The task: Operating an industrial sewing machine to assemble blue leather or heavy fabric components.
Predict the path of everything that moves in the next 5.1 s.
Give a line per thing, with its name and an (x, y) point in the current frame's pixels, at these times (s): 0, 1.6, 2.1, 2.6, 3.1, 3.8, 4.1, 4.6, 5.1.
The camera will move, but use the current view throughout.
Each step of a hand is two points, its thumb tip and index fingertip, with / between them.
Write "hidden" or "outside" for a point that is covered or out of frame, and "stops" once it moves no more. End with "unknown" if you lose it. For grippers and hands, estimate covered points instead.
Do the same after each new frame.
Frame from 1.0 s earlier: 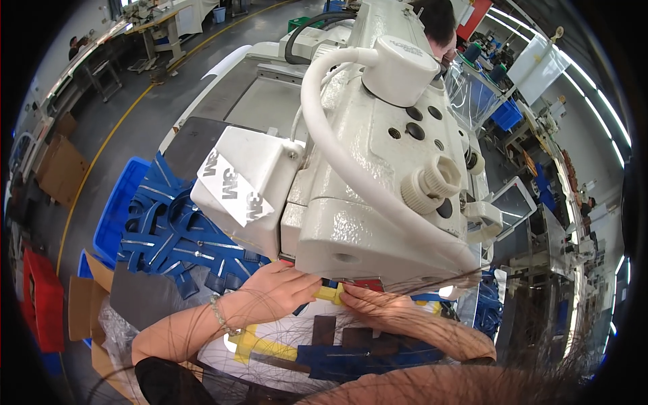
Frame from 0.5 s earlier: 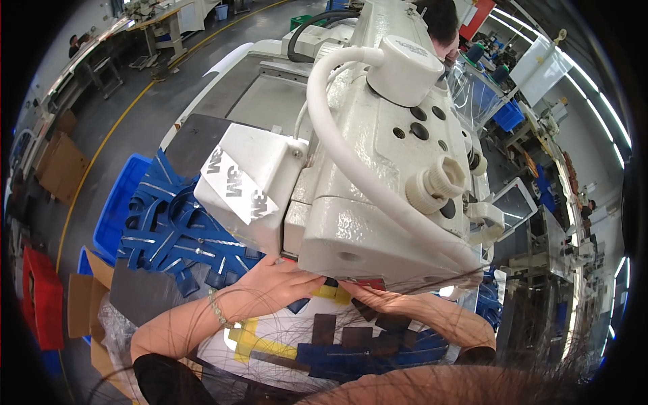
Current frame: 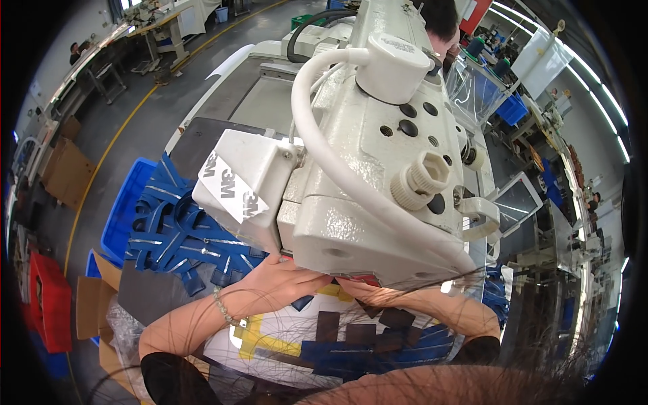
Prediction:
blue zipper strip: hidden (430, 285) (437, 289) (436, 287) (434, 284) (430, 282) (430, 282) (423, 280) (426, 266)
left hand: (304, 292)/(324, 281) (307, 292)/(318, 268) (304, 289)/(320, 270) (303, 292)/(316, 273) (302, 288)/(315, 271) (301, 285)/(320, 268) (302, 285)/(320, 268) (292, 279)/(307, 261) (299, 266)/(297, 242)
right hand: (363, 290)/(352, 277) (350, 301)/(340, 282) (348, 303)/(340, 284) (346, 303)/(337, 285) (345, 302)/(336, 284) (340, 300)/(333, 279) (339, 299)/(332, 279) (344, 291)/(339, 278) (346, 280)/(341, 267)

